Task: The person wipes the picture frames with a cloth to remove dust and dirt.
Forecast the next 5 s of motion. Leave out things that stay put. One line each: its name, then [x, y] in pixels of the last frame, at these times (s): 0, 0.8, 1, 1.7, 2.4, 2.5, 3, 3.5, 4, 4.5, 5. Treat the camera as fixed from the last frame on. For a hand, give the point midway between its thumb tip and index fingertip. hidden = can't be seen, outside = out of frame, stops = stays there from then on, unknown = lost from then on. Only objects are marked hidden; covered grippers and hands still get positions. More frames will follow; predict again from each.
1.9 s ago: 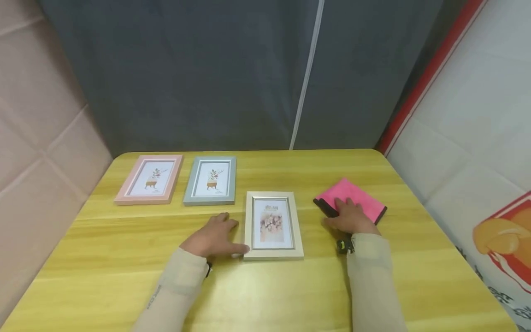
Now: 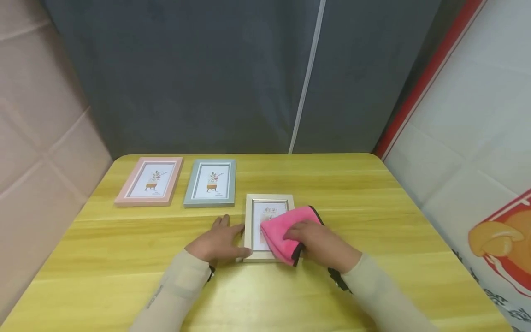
pink cloth with dark trim: [290, 232] [287, 208] [286, 207] [284, 213] [291, 240] [291, 237] [286, 222] [284, 205] [283, 203] [282, 210] [291, 237]
right hand: [290, 244] [282, 215] [283, 214] [292, 219] [293, 252] [292, 250] [288, 235] [282, 214] [281, 210] [287, 216] [292, 252]

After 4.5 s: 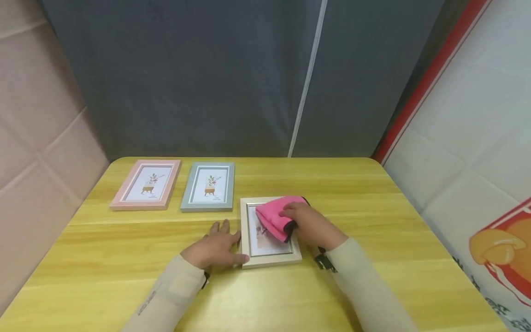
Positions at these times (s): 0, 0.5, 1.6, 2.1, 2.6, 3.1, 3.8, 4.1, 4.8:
pink cloth with dark trim: [280, 215] [289, 244] [280, 206] [279, 205] [284, 244] [282, 236] [277, 211] [277, 208] [277, 206]
right hand: [286, 222] [291, 258] [280, 215] [287, 211] [287, 257] [282, 251] [277, 224] [275, 218] [278, 219]

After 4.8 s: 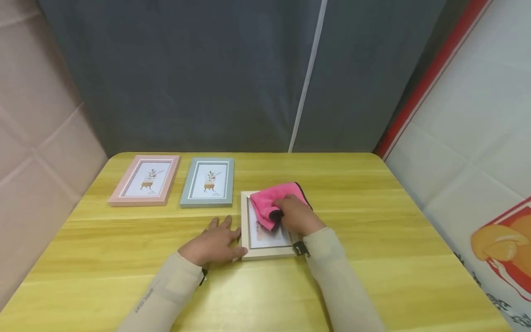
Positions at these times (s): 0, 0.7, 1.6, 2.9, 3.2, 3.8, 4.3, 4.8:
pink cloth with dark trim: [277, 202] [290, 196] [270, 205] [289, 202] [283, 203] [265, 203] [291, 200] [285, 202]
right hand: [278, 215] [290, 201] [266, 219] [286, 218] [279, 219] [260, 218] [290, 213] [282, 219]

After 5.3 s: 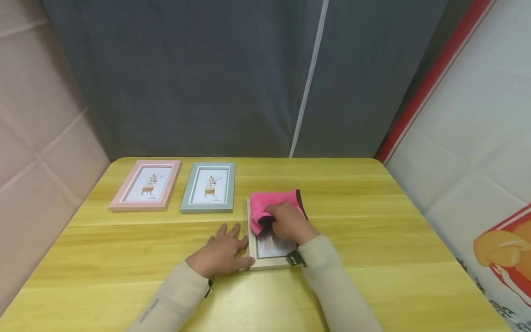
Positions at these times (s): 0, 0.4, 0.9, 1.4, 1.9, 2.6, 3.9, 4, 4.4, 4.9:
pink cloth with dark trim: [273, 208] [279, 205] [286, 208] [278, 207] [265, 207] [260, 219] [261, 219] [261, 217] [260, 211] [263, 239]
right hand: [269, 224] [281, 218] [283, 223] [273, 222] [266, 222] [261, 231] [257, 233] [256, 229] [255, 222] [262, 259]

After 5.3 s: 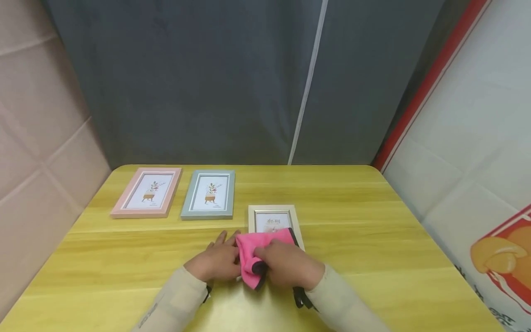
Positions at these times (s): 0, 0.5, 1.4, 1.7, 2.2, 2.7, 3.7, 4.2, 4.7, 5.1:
pink cloth with dark trim: [263, 254] [261, 229] [261, 220] [262, 244] [262, 252] [261, 228] [260, 235] [261, 250] [260, 226] [259, 219]
right hand: [264, 271] [258, 243] [262, 236] [264, 264] [262, 269] [258, 241] [261, 253] [262, 268] [256, 240] [253, 230]

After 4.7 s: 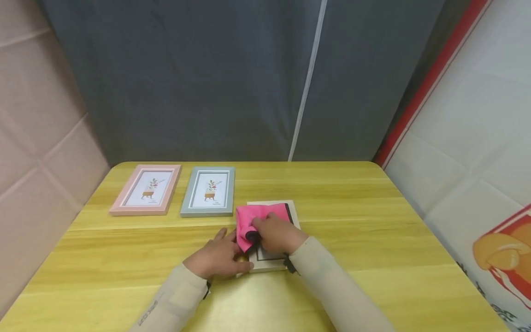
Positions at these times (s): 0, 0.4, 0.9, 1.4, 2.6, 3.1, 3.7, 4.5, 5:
pink cloth with dark trim: [261, 223] [259, 217] [259, 216] [260, 216] [273, 246] [279, 244] [270, 249] [283, 243] [277, 245]
left hand: [251, 261] [249, 261] [250, 257] [251, 255] [250, 246] [251, 245] [247, 245] [256, 242] [252, 239]
right hand: [256, 237] [253, 227] [258, 228] [266, 226] [282, 267] [282, 263] [274, 269] [286, 262] [284, 261]

